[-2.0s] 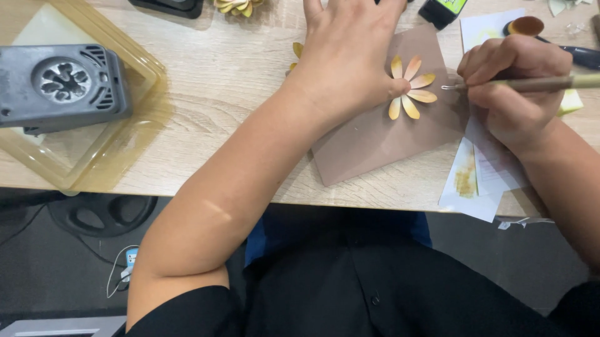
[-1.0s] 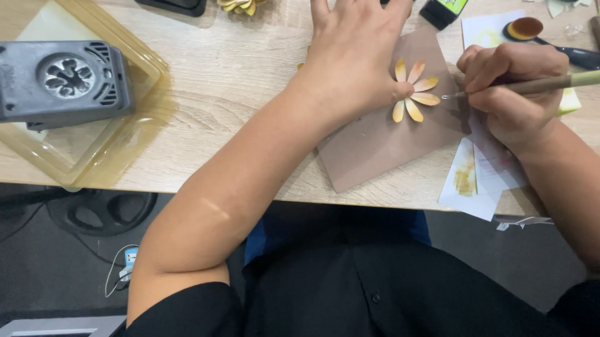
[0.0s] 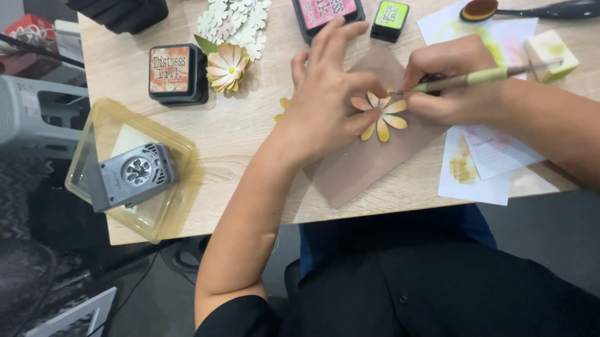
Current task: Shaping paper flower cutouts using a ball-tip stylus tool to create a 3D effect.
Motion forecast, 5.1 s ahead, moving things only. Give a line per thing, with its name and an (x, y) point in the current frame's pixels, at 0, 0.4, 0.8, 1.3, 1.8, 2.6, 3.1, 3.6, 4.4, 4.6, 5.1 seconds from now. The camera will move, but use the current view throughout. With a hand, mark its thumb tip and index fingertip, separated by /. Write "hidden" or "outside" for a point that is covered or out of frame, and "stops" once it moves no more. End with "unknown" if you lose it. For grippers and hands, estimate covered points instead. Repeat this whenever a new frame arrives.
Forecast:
brown and green shaping stylus: (473, 78) (471, 79) (490, 54) (484, 69) (488, 56) (494, 64) (490, 97) (486, 94) (502, 127) (502, 126) (479, 149)
left hand: (379, 111)/(379, 103) (382, 113)/(388, 112) (381, 114)/(385, 113) (381, 112)/(398, 117) (382, 113)/(396, 118) (391, 127)/(394, 124) (393, 127)/(392, 129) (394, 126)/(391, 128) (395, 124)/(388, 121) (395, 120)/(388, 119) (385, 131)/(387, 120)
right hand: (401, 90)/(410, 94) (413, 94)/(412, 100) (419, 91)/(423, 97) (419, 96)/(427, 106) (425, 94)/(439, 101) (429, 100)/(438, 105) (424, 120)/(429, 129) (430, 119)/(438, 128) (432, 128)/(439, 134) (428, 129)/(435, 134) (409, 142)/(426, 149)

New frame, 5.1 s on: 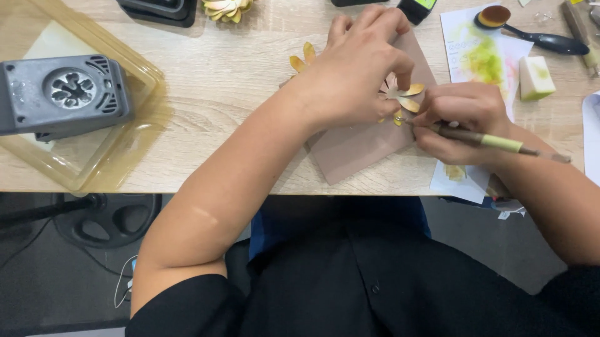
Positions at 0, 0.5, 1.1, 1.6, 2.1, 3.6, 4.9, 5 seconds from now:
brown and green shaping stylus: (482, 139) (533, 79) (546, 66) (498, 110) (499, 114) (512, 101) (482, 118) (477, 124)
left hand: (393, 108)/(397, 96) (400, 89)/(406, 80) (385, 71)/(379, 79) (395, 84)/(397, 87) (389, 85)/(393, 84) (390, 81)/(387, 71) (385, 79)/(374, 84) (382, 84)/(373, 84)
right hand: (415, 123)/(430, 132) (474, 91)/(477, 88) (470, 61)/(476, 53) (417, 114)/(426, 114) (429, 112)/(437, 120) (436, 95)/(455, 106) (414, 107)/(427, 111) (413, 107)/(428, 116)

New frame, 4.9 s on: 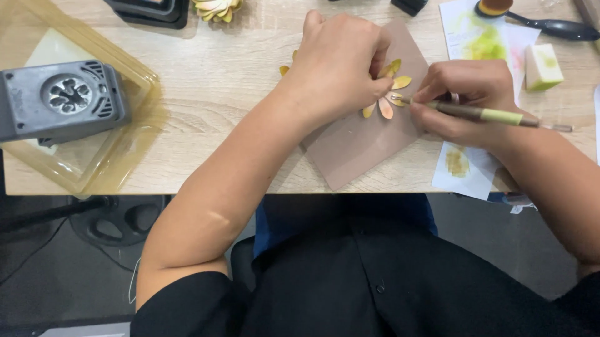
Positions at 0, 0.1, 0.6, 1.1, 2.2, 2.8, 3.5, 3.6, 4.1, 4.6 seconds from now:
brown and green shaping stylus: (481, 113) (476, 119) (488, 113) (497, 105) (494, 106) (487, 124) (491, 106) (490, 115) (521, 86) (472, 119)
left hand: (381, 75)/(369, 80) (378, 80)/(368, 80) (377, 87)/(368, 79) (380, 89)/(368, 84) (379, 85)/(368, 89) (380, 89)/(369, 92) (383, 89)/(369, 91) (380, 88)/(368, 90) (384, 86)/(368, 91) (391, 83)/(359, 75)
right hand: (411, 103)/(424, 107) (410, 103)/(425, 112) (425, 103)/(436, 111) (426, 100)/(441, 111) (416, 109)/(431, 113) (423, 118)/(429, 125) (424, 98)/(435, 108) (427, 102)/(439, 113) (440, 87)/(451, 91) (403, 114)/(412, 111)

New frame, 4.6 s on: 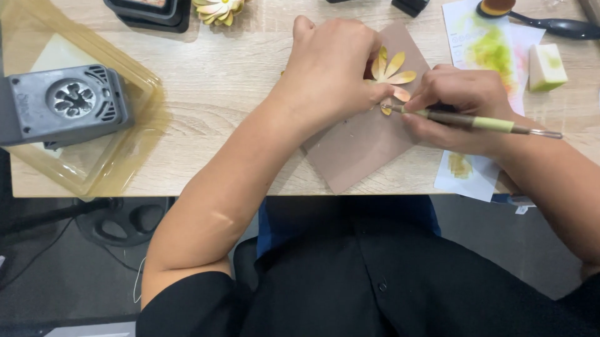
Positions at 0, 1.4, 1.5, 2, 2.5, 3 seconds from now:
brown and green shaping stylus: (472, 122) (501, 109) (487, 122) (514, 93) (473, 78) (483, 77)
left hand: (392, 87)/(359, 78) (402, 101)/(360, 82) (401, 102)/(360, 84) (393, 90)/(361, 80) (364, 76)/(361, 84) (363, 78)/(357, 85)
right hand: (403, 117)/(412, 114) (425, 103)/(440, 113) (421, 105)/(435, 115) (433, 92)/(447, 98) (399, 83)/(418, 92) (405, 85)/(418, 92)

